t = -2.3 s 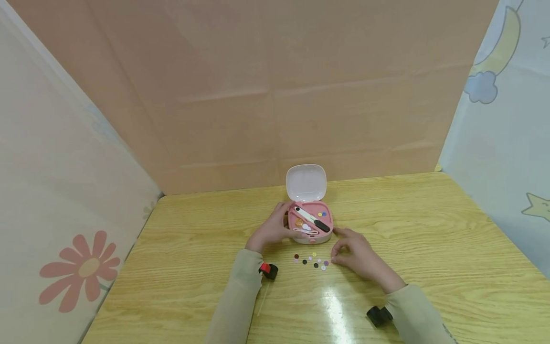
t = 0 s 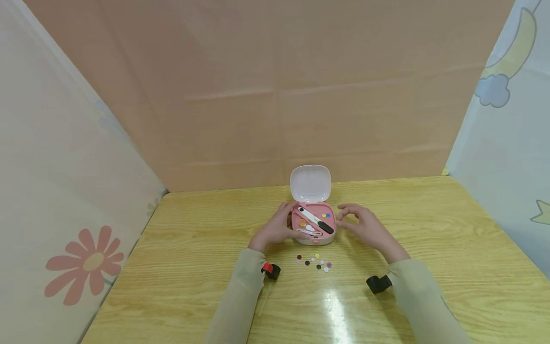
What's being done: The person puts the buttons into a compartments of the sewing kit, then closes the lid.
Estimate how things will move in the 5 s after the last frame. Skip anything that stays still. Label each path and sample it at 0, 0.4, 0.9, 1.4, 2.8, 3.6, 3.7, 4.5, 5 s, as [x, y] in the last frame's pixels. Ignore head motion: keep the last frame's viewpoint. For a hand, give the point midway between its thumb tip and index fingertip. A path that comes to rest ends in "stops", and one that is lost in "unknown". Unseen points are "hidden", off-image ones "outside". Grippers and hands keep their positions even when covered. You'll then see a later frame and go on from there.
right hand: [344, 225] [338, 221] [334, 215] [332, 214] [342, 219] [345, 227] [347, 229] [345, 240] [341, 248]

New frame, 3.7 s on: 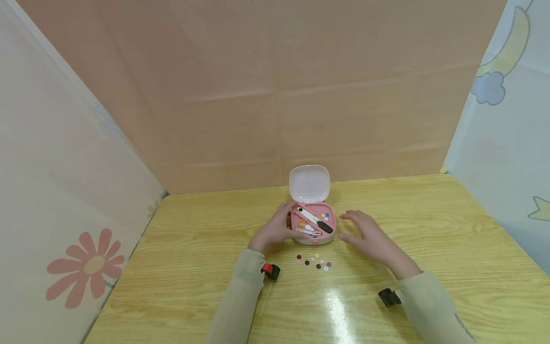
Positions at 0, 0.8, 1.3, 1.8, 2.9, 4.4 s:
right hand: [346, 228] [345, 239] [340, 247] [338, 250] [332, 259] [334, 264]

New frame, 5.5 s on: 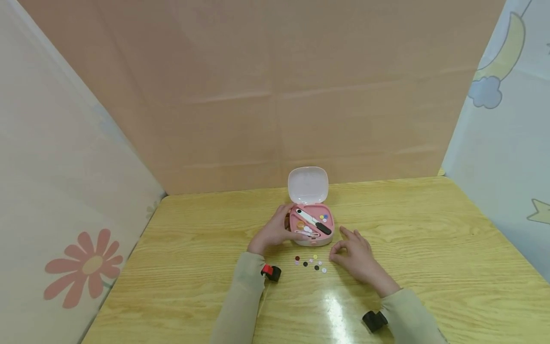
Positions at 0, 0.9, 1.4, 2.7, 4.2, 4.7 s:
purple button: [331, 257] [336, 253] [342, 241] [328, 217] stops
right hand: [337, 260] [343, 255] [348, 243] [334, 218] [333, 212] [334, 212]

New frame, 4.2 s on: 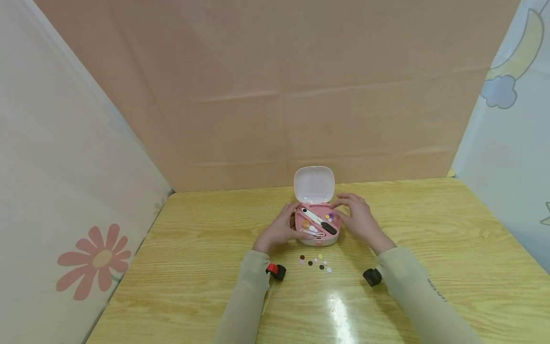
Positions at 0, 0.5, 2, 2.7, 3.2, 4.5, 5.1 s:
right hand: [339, 212] [340, 212] [345, 231] [348, 238] [343, 247] [333, 268] [334, 270]

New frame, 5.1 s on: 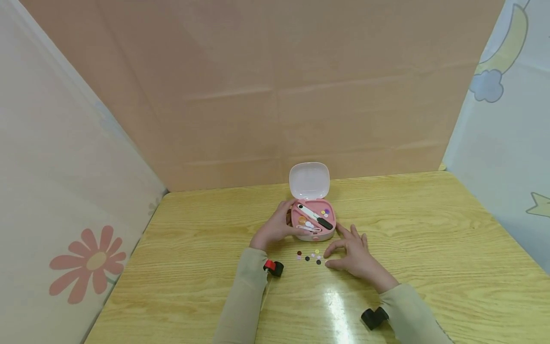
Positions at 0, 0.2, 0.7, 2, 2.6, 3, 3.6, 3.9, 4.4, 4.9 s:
white button: [327, 263] [327, 261] [329, 258] [333, 253] [338, 248] [340, 241] [337, 221] [333, 216] [328, 212] [324, 209]
right hand: [331, 264] [332, 264] [335, 261] [339, 257] [344, 252] [348, 242] [343, 224] [338, 221] [333, 213] [329, 210]

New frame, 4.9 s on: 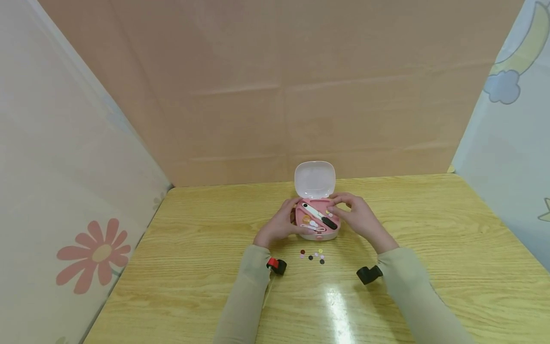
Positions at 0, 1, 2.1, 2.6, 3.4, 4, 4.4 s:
right hand: [333, 211] [336, 209] [340, 211] [344, 215] [350, 224] [349, 232] [346, 239]

